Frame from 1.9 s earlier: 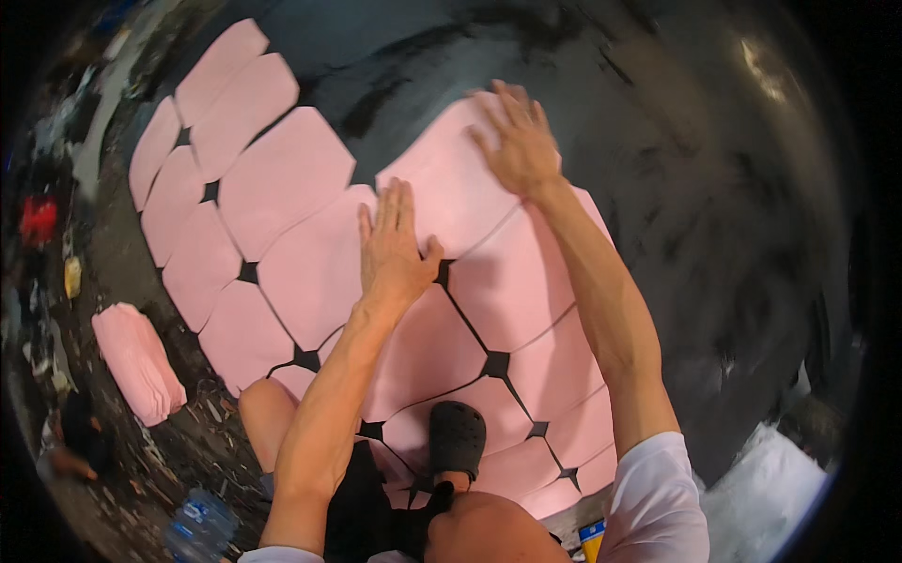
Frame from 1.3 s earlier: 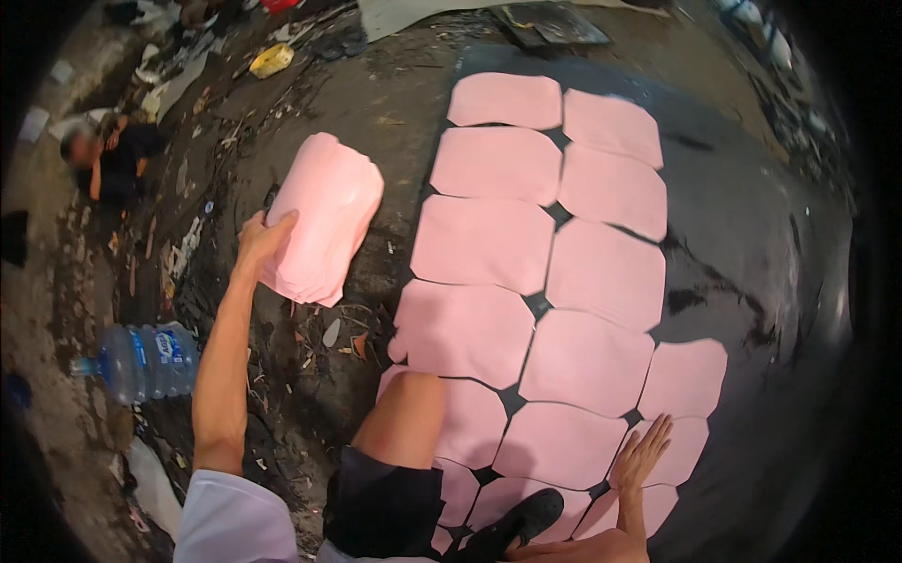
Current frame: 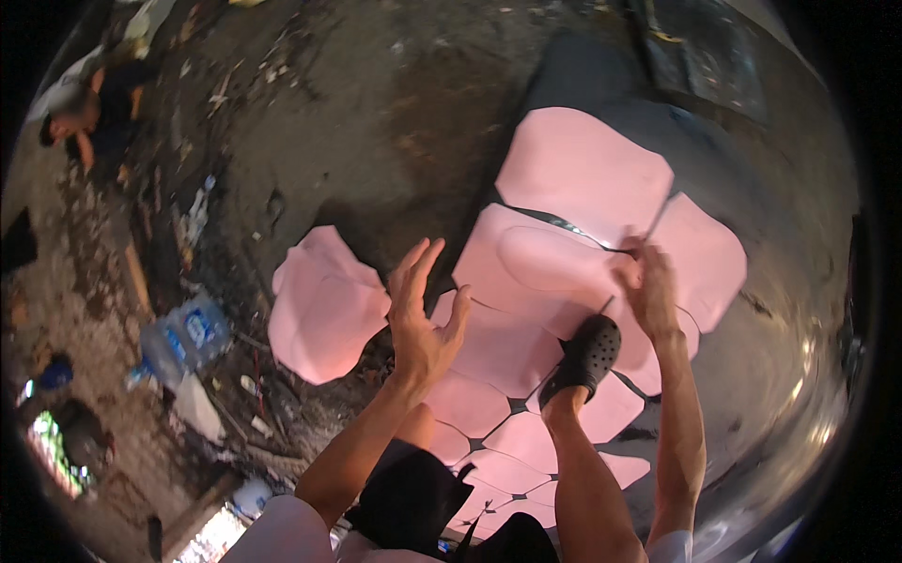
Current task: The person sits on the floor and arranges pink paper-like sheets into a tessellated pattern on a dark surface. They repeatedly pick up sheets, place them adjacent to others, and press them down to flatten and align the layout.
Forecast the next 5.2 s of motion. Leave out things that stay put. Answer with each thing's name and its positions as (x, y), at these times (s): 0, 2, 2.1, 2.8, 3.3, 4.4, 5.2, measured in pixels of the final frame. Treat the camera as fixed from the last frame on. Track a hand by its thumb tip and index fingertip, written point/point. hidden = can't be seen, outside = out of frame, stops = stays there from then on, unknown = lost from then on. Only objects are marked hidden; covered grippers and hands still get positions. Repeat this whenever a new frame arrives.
narrow pink sheet: hidden (428, 153) (418, 158) (601, 246) (613, 105) stops
narrow pink sheet: (561, 263) (561, 263) (561, 263) (561, 263) (561, 263) (561, 263) (607, 237)
left hand: (464, 290)/(437, 244) (389, 200)/(383, 187) (383, 204)/(383, 191) (563, 250)/(561, 245) (550, 82)/(535, 75) (562, 110)/(568, 75) (588, 205)/(569, 176)
right hand: (620, 270)/(628, 244) (608, 280)/(620, 237) (599, 284)/(609, 239) (606, 268)/(600, 255) (667, 143)/(670, 148) (643, 135)/(667, 110) (628, 308)/(621, 284)

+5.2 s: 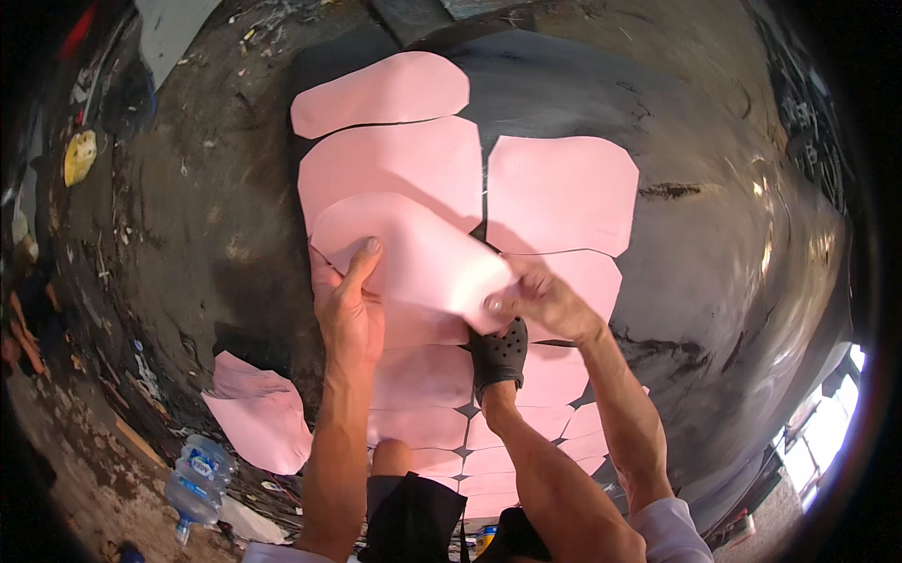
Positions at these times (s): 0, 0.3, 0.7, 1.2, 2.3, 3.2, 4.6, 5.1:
narrow pink sheet: (411, 258) (534, 164) (561, 109) (560, 109) (564, 99) stops
stack of pink sheets: (259, 414) (259, 414) (259, 414) (259, 414) (259, 414) (252, 429) (475, 355) (466, 360)
left hand: (372, 239)/(350, 212) (441, 172)/(434, 174) (487, 105)/(474, 106) (484, 112)/(471, 97) (305, 410)/(277, 402) (245, 459)/(252, 436) (416, 389)/(381, 376) (419, 388)/(391, 381)
right hand: (489, 303)/(478, 275) (599, 171)/(603, 170) (617, 123)/(623, 122) (616, 124)/(632, 122) (487, 268)/(509, 233) (225, 439)/(229, 363) (524, 377)/(554, 353) (520, 395)/(531, 383)

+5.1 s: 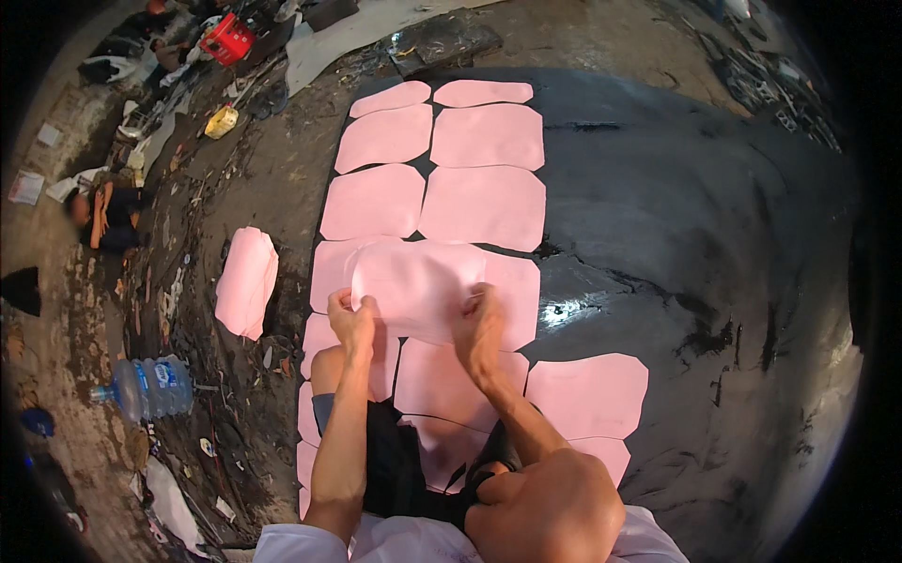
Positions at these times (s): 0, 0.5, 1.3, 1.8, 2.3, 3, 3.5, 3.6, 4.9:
stack of pink sheets: (416, 289) (412, 304) (421, 284) (390, 299) (428, 283) stops
wide pink sheet: hidden (352, 349) (399, 269) (392, 192) (615, 296) (609, 303) (604, 311) (606, 307) (605, 316)
left hand: (365, 297)/(346, 287) (316, 330)/(337, 308) (357, 294)/(352, 278) (334, 271)/(340, 257) (537, 315)/(530, 311) (541, 330)/(534, 314) (544, 332)/(535, 317) (544, 332)/(533, 319) (568, 300)/(573, 255)
right hand: (454, 314)/(463, 293) (392, 377)/(375, 348) (449, 302)/(434, 271) (446, 232)/(473, 172) (656, 318)/(665, 296) (651, 322)/(660, 306) (651, 325)/(655, 320) (651, 324)/(655, 319) (651, 334)/(654, 332)

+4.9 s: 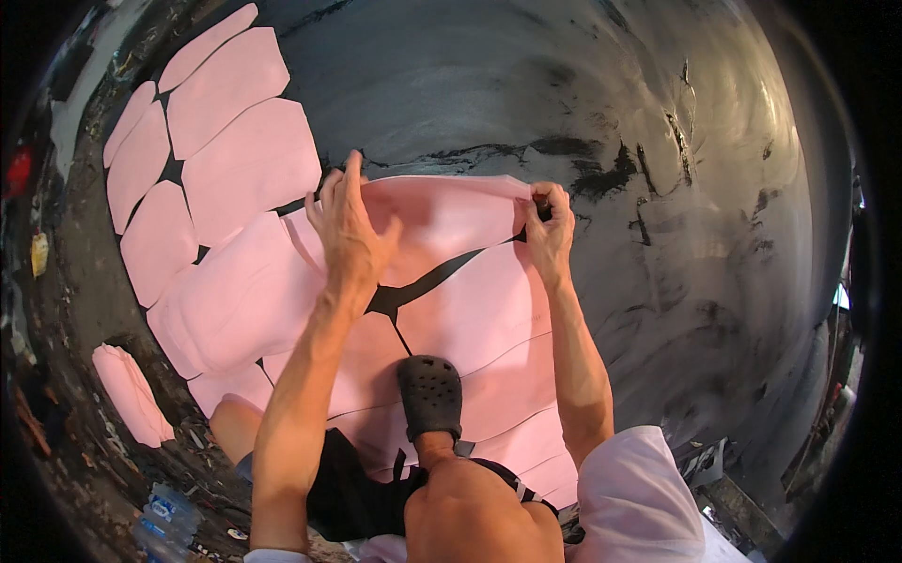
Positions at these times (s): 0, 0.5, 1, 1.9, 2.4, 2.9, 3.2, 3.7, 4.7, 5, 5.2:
stack of pink sheets: (235, 293) (235, 293) (235, 293) (244, 298) (248, 309) (221, 280) stops
wide pink sheet: (440, 222) (439, 200) (431, 200) stops
pink sheet with grey back: hidden hidden hidden hidden (251, 293) (252, 279) (283, 160) hidden hidden hidden hidden
wide pink sheet: hidden hidden hidden hidden hidden hidden hidden (274, 364) (392, 95) stops
left hand: (393, 215)/(367, 164) (377, 185)/(372, 139) (407, 209)/(372, 166) (229, 344)/(211, 343) (228, 322)/(219, 319) (180, 324)/(206, 304) (228, 309)/(216, 306) (223, 400)/(238, 358) (332, 149)/(317, 144) stops
right hand: (524, 199)/(526, 196) (514, 191)/(532, 165) (454, 158)/(470, 117) (305, 272)/(316, 241) (318, 271)/(326, 234) (248, 331)/(234, 301) (305, 166)/(297, 166) (367, 312)/(360, 276) (465, 75)/(466, 56) stops

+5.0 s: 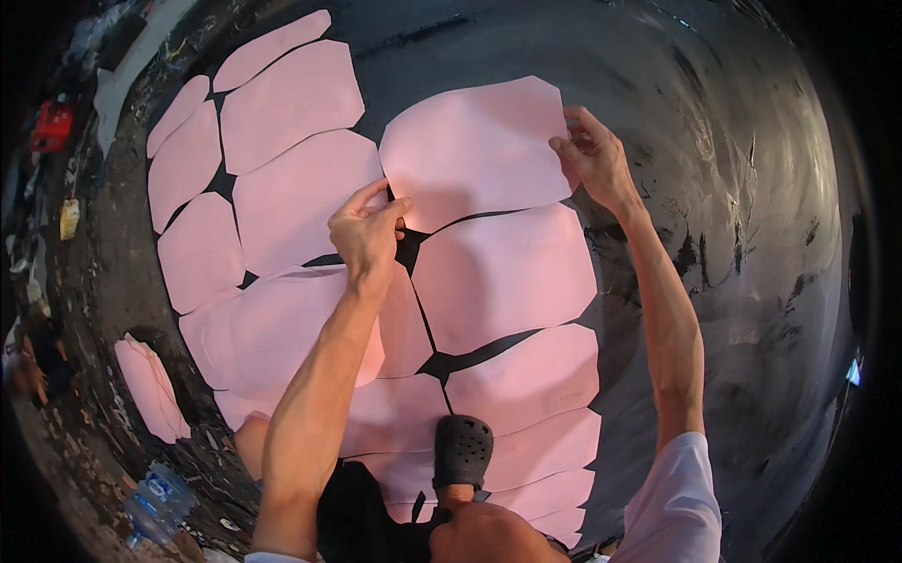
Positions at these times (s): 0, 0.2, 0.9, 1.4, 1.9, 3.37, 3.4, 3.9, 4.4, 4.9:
wide pink sheet: (476, 152) (474, 149) (469, 154) (473, 156) (473, 154) hidden hidden hidden (444, 69) hidden
wide pink sheet: hidden hidden hidden hidden hidden (376, 116) (379, 112) (452, 34) (443, 70) (444, 67)
left hand: (409, 200)/(388, 184) (404, 202)/(382, 182) (404, 198)/(387, 173) (441, 192)/(419, 143) (445, 165)/(419, 117) (218, 258)/(229, 227) (223, 245)/(229, 206) (368, 71)/(360, 79) (377, 102)/(362, 107) (378, 103)/(366, 105)
right hand: (554, 139)/(556, 118) (554, 137)/(556, 116) (553, 141)/(559, 119) (556, 148)/(559, 138) (480, 156)/(480, 112) (500, 131)/(510, 65) (524, 105)/(522, 59) (525, 17)/(526, 8) (508, 56)/(514, 40) (511, 53)/(520, 46)

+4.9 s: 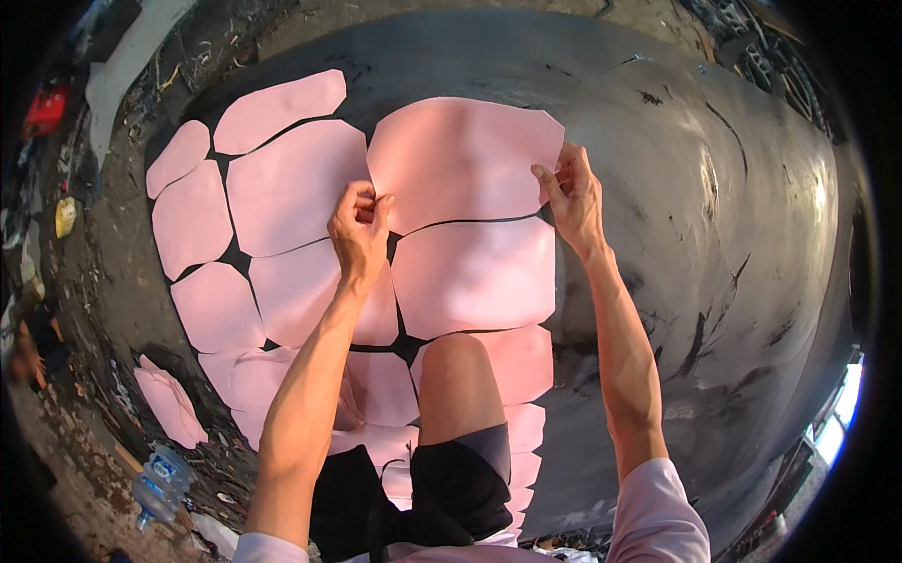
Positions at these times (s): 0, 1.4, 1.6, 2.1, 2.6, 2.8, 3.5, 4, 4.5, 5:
stack of pink sheets: (264, 381) (264, 381) (264, 381) (264, 381) (264, 381) (298, 380) (320, 386) stops
wide pink sheet: hidden hidden hidden hidden hidden (295, 378) (350, 401) (420, 79) (436, 58) (435, 66)
left hand: (391, 197)/(378, 196) (437, 184)/(419, 133) (442, 192)/(417, 136) (442, 167)/(432, 118) (267, 358)/(234, 347) (279, 404)/(250, 404) (300, 478)/(280, 479) (312, 153)/(304, 159) (364, 95)/(356, 101) (367, 104)/(355, 114)
right hand: (535, 167)/(547, 153) (536, 172)/(552, 190) (529, 175)/(545, 185) (451, 160)/(453, 116) (461, 258)/(485, 216) (364, 376)/(375, 341) (406, 353)/(380, 339) (522, 115)/(528, 58) (507, 66)/(515, 50) (508, 77)/(517, 62)

